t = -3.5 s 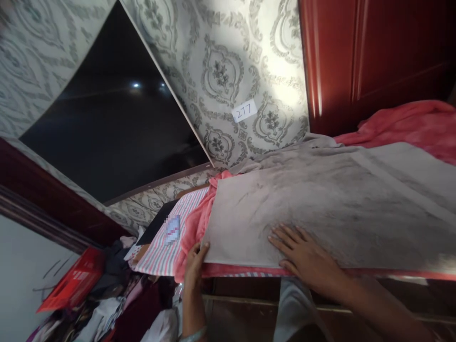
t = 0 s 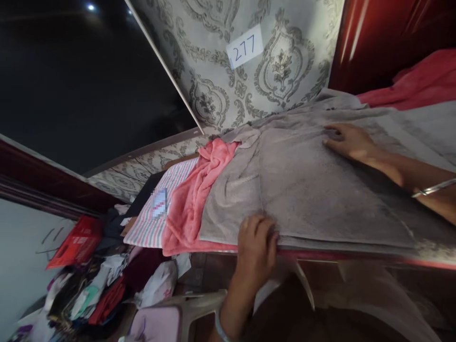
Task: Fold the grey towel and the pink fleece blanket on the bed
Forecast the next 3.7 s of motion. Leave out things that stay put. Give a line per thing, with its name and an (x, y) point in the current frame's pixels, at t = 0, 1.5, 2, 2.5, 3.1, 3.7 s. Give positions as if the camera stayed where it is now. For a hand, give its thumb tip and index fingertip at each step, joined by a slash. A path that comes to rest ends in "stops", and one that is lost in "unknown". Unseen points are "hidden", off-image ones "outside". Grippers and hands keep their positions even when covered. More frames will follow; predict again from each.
grey towel: (331, 185) (316, 186) (316, 192) (322, 190) (332, 188) (339, 187)
right hand: (322, 142)/(321, 129) (264, 127)/(270, 130) (262, 132)/(268, 132) (278, 131)/(285, 132) (306, 126)/(308, 128) unknown

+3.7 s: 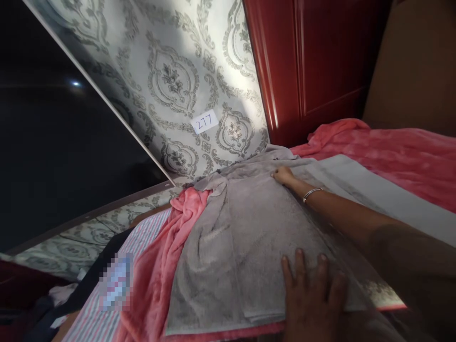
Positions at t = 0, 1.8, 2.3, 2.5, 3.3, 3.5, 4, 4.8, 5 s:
grey towel: (303, 233) (330, 227) (300, 229) (300, 230) (296, 231) (294, 232) (296, 233) (291, 231) (287, 233)
left hand: (333, 296)/(342, 274) (290, 207)/(284, 190) (255, 185)/(265, 186) (262, 195)/(259, 184) (254, 199)/(240, 180) (252, 199)/(240, 180) (248, 191)/(246, 180) (282, 196)/(272, 184) (285, 211)/(275, 194)

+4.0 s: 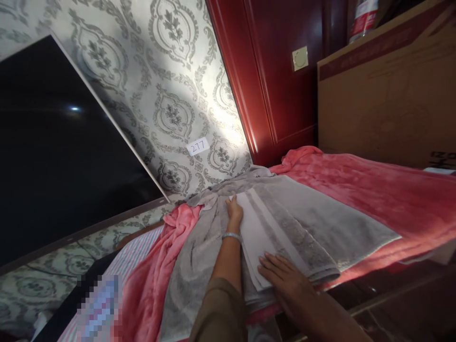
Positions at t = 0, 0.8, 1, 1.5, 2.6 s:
grey towel: (276, 237) (273, 237) (269, 238) (268, 235) (270, 240)
left hand: (237, 205)/(235, 195) (264, 208)/(256, 198) (267, 220)/(259, 207) (262, 288)/(263, 265) (227, 301)/(251, 272)
right hand: (280, 285)/(256, 272) (277, 273)/(263, 252) (278, 272)/(264, 253) (278, 285)/(265, 263) (332, 277)/(312, 246)

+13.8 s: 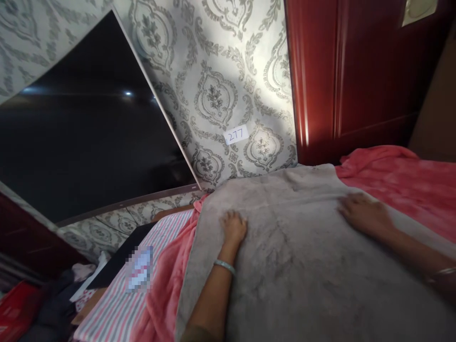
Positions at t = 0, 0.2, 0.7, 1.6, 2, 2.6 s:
grey towel: (299, 247) (299, 245) (296, 238) (293, 234) stops
left hand: (246, 220)/(244, 214) (285, 222)/(284, 215) (254, 209)/(250, 199) (259, 211)/(255, 202) (227, 206)/(221, 202) (257, 193)/(250, 188)
right hand: (335, 207)/(328, 201) (293, 219)/(283, 214) (317, 203)/(313, 195) (322, 194)/(322, 186) (321, 193)/(320, 185) (320, 189)/(318, 185)

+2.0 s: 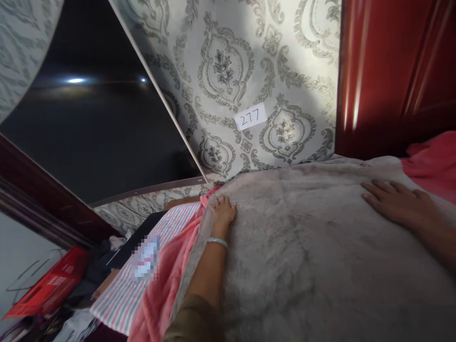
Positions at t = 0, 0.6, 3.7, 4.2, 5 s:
grey towel: (317, 247) (316, 244) (315, 281) (309, 280) (329, 285)
left hand: (235, 203)/(229, 197) (273, 189)/(265, 183) outside/(222, 326) (161, 341)/(178, 309) (232, 296)/(229, 264)

